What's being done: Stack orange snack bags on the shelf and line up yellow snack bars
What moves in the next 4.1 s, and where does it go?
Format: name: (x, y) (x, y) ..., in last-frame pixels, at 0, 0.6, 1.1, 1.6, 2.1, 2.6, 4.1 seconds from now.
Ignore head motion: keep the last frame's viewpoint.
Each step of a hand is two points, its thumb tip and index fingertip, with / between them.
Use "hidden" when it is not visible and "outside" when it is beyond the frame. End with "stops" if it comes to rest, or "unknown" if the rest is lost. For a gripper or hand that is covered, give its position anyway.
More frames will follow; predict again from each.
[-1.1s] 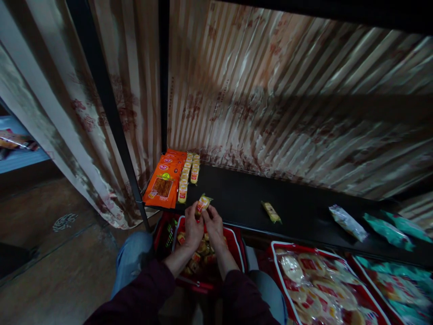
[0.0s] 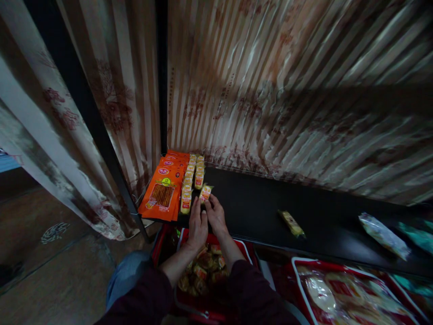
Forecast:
yellow snack bar with red label: (205, 193) (201, 188) (198, 189) stops
right hand: (206, 199)/(206, 194) (203, 194)/(204, 186) (202, 197)/(202, 188) (203, 197)/(202, 190) (207, 190)/(206, 185) (206, 186)/(202, 182) (218, 203)/(210, 198)

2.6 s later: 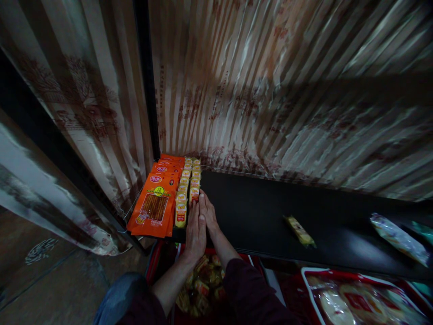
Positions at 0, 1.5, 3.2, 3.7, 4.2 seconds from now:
left hand: (202, 216)/(199, 202) (206, 225)/(207, 210) (205, 279)/(205, 272) (211, 280)/(215, 276) (206, 288)/(206, 279)
right hand: (202, 195)/(198, 190) (216, 216)/(207, 208) unknown

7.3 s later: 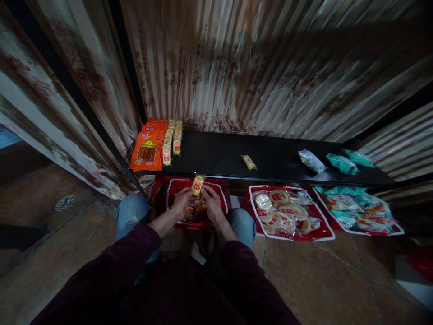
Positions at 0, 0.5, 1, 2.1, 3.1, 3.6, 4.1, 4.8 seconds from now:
yellow snack bar with red label: (198, 185) (198, 182) (198, 180) (193, 177) (192, 167) stops
left hand: (195, 190)/(194, 191) (196, 189)/(195, 188) (193, 188)/(192, 184) (194, 183)/(194, 182) (194, 174)/(193, 174) (190, 174)/(191, 173) (191, 171)/(192, 171) (190, 168)/(188, 170)
right hand: (202, 189)/(202, 187) (202, 187)/(201, 185) (201, 186)/(200, 184) (196, 185)/(196, 180) (196, 176)/(196, 172) (196, 175)/(196, 172) (195, 174)/(195, 172) (198, 172)/(196, 169)

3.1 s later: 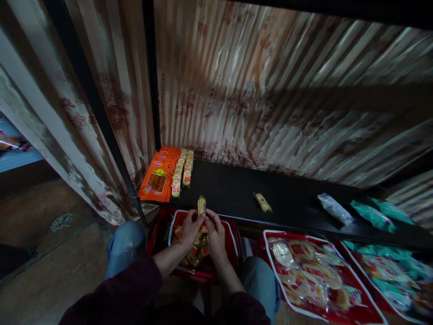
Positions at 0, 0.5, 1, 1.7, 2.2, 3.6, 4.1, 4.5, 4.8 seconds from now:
yellow snack bar with red label: (202, 206) (199, 206) (200, 205) (200, 203) (198, 198) (193, 184) (188, 182) stops
left hand: (204, 215)/(202, 214) (199, 213)/(200, 211) (200, 211)/(201, 210) (200, 208)/(198, 209) (201, 205)/(197, 205) (189, 205)/(192, 190) (188, 206)/(189, 187) stops
right hand: (206, 218)/(205, 212) (205, 217)/(206, 212) (205, 216)/(205, 211) (208, 213)/(206, 208) (205, 210)/(203, 204) (194, 189)/(194, 186) (191, 189)/(190, 185) (191, 188)/(190, 184) (191, 188)/(192, 183)

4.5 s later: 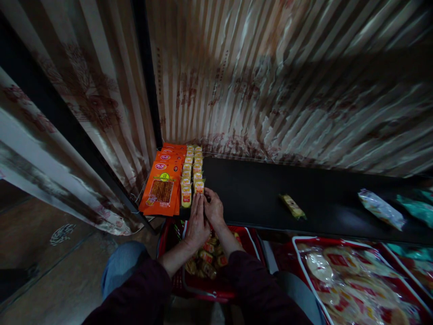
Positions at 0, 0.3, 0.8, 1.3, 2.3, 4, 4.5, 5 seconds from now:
right hand: (204, 196)/(202, 189) (204, 196)/(204, 187) (205, 198)/(204, 191) (208, 206)/(205, 196) (208, 191)/(205, 186) unknown

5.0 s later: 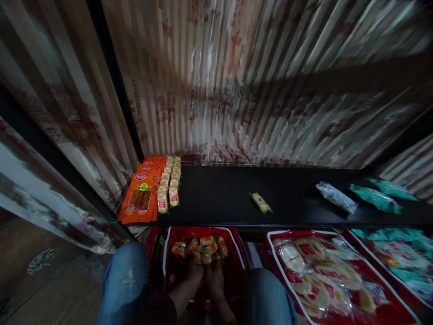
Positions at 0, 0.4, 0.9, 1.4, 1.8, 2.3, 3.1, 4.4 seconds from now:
yellow snack bar with red label: (206, 256) (202, 250) (197, 241) (195, 228) (197, 227) (196, 222) (193, 223) (185, 226)
left hand: (206, 265)/(207, 266) (198, 260)/(199, 259) (195, 247)/(196, 240) (191, 235)/(193, 229) (193, 238)/(194, 228) (193, 235)/(194, 223) (189, 236)/(190, 227) (187, 234)/(189, 231)
right hand: (208, 262)/(209, 256) (206, 256)/(206, 249) (204, 243)/(202, 234) (201, 240)/(201, 224) (200, 239)/(203, 224) (198, 236)/(201, 220) (196, 233)/(199, 223) (195, 237)/(192, 228)

